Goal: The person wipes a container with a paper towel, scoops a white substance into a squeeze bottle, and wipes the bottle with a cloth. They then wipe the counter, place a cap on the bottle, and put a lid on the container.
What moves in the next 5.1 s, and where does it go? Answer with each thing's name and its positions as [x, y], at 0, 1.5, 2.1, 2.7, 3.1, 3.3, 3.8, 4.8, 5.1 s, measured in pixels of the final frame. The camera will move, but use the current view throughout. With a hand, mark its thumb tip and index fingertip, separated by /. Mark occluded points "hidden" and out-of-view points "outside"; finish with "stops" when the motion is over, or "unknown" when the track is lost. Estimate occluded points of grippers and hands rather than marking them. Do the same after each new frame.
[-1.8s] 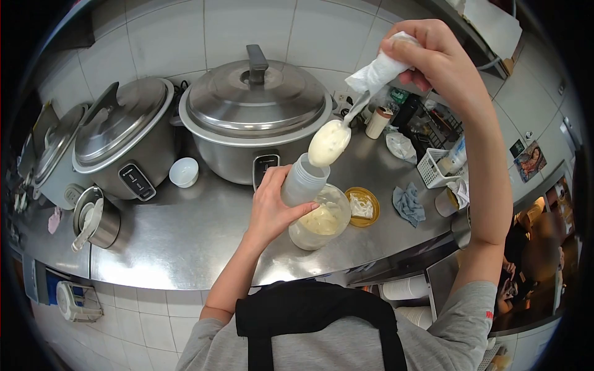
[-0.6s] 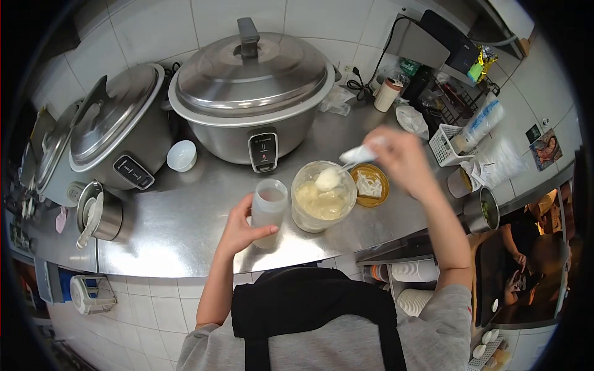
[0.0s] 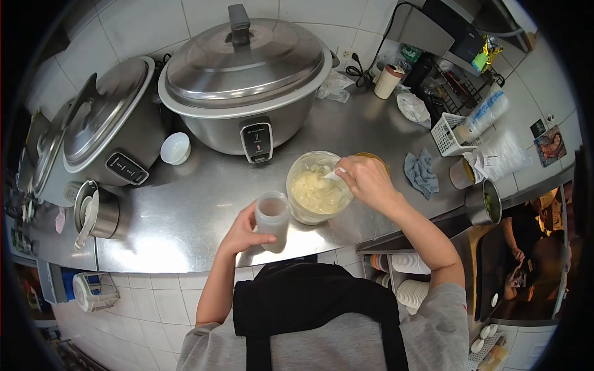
translucent squeeze bottle: [272, 221] [246, 208] stops
large clear plastic jar of mayonnaise: [317, 188] [329, 177] [107, 140] [79, 216] [134, 201] [162, 192] [185, 181] [179, 175] [182, 173]
metal spoon with paper towel around its handle: [332, 175] [395, 174] [126, 176] [102, 252] [154, 220] [155, 210] [181, 195] [227, 182] [239, 177]
left hand: [276, 238]/[273, 199] [268, 189]/[305, 153] [91, 181]/[117, 138] [66, 256]/[67, 203] [105, 237]/[117, 189] [125, 223]/[143, 181] [138, 207]/[161, 169] [133, 203]/[152, 165] [140, 205]/[151, 164]
right hand: [340, 171]/[344, 168] [411, 164]/[417, 152] [140, 173]/[131, 168] [120, 251]/[111, 249] [178, 204]/[165, 205] [192, 200]/[167, 199] [219, 183]/[200, 182] [252, 176]/[246, 170] [261, 173]/[255, 164]

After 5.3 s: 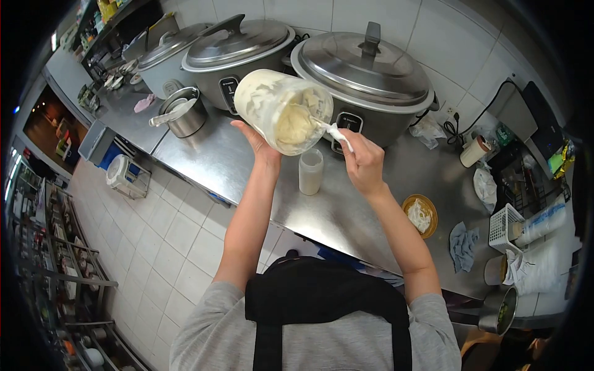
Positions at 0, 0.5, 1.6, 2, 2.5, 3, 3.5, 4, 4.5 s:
metal spoon with paper towel around its handle: [329, 128] [331, 130] [336, 154] [336, 162] [338, 155] [341, 158] [339, 161] stops
right hand: [342, 140]/[342, 131] [345, 144]/[345, 132] [350, 172]/[351, 162] [348, 178]/[350, 168] [352, 172]/[353, 163] [352, 176]/[353, 166] [352, 177]/[354, 167] [353, 179]/[354, 168] [357, 180]/[358, 171]

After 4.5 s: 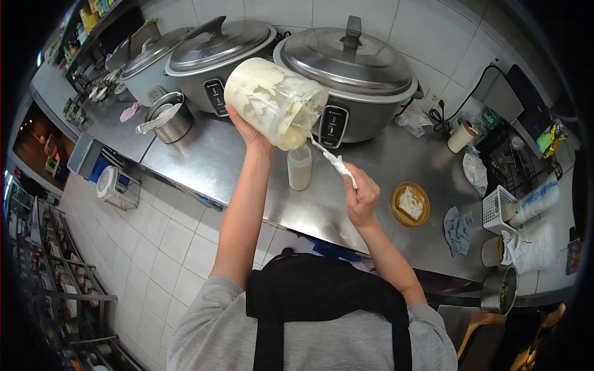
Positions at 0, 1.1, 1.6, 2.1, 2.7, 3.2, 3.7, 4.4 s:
metal spoon with paper towel around its handle: [329, 155] [329, 140] [331, 158] [332, 166] [324, 127] [321, 117] [329, 142] [329, 164]
right hand: [346, 170]/[347, 161] [343, 153]/[342, 147] [344, 172]/[343, 163] [349, 185]/[348, 173] [338, 142]/[339, 130] [332, 124]/[331, 118] [343, 155]/[341, 147] [343, 182]/[344, 170]

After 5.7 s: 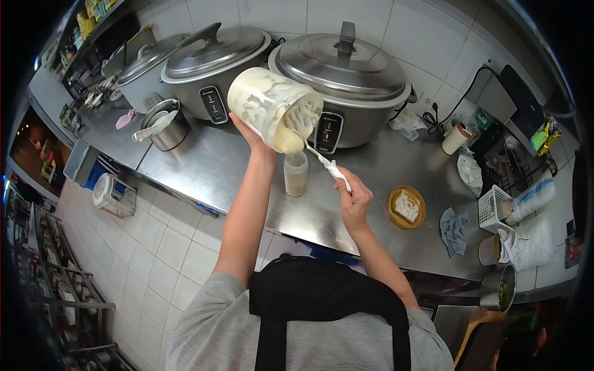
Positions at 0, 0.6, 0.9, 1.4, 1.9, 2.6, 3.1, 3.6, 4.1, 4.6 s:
metal spoon with paper towel around its handle: [324, 160] [319, 149] [316, 153] [325, 171] [318, 166] [305, 126] [326, 156] [325, 169] [310, 158] [323, 160]
right hand: [339, 176]/[338, 166] [334, 168]/[335, 155] [331, 168]/[330, 155] [343, 190]/[343, 178] [345, 185]/[338, 171] [318, 136]/[315, 125] [341, 170]/[340, 162] [341, 190]/[341, 177] [336, 178]/[328, 162] [338, 178]/[339, 166]

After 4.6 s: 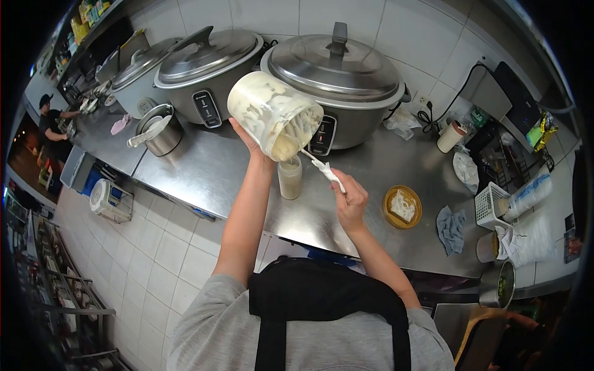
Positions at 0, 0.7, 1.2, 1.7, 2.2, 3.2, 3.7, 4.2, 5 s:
metal spoon with paper towel around its handle: [316, 163] [308, 144] [317, 165] [317, 168] [319, 164] [318, 172] [308, 175] [320, 153] [335, 172]
right hand: [333, 180]/[333, 168] [318, 150]/[316, 140] [330, 179]/[330, 169] [336, 186]/[334, 174] [342, 181]/[336, 169] [339, 190]/[337, 179] [336, 192]/[327, 182] [340, 168]/[335, 156] [355, 184]/[353, 177]

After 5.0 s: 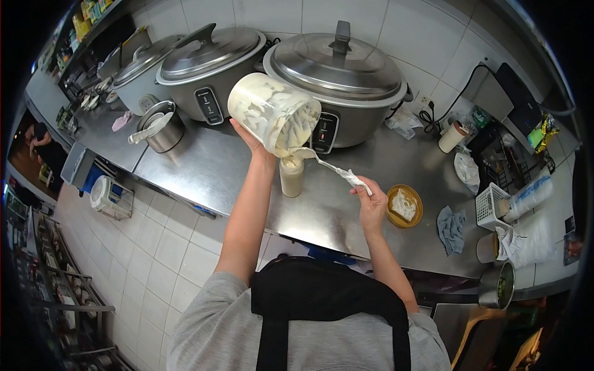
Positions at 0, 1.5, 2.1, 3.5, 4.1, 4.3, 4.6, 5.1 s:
large clear plastic jar of mayonnaise: [275, 113] [265, 117] [270, 115] [272, 115] [272, 114] [270, 113] [266, 110] [250, 111]
metal spoon with paper towel around its handle: [337, 170] [293, 126] [329, 157] [318, 163] [331, 160] [333, 161] [328, 166] [321, 163]
left hand: [229, 118]/[253, 97] [222, 124]/[247, 98] [225, 123]/[250, 99] [225, 121]/[249, 99] [225, 119]/[248, 99] [224, 118]/[247, 97] [220, 117]/[241, 95] [206, 126]/[227, 96]
right hand: [356, 182]/[355, 175] [310, 129]/[308, 124] [350, 165]/[347, 156] [347, 176]/[336, 166] [352, 167]/[349, 158] [357, 170]/[354, 160] [360, 177]/[350, 166] [353, 174]/[345, 163]

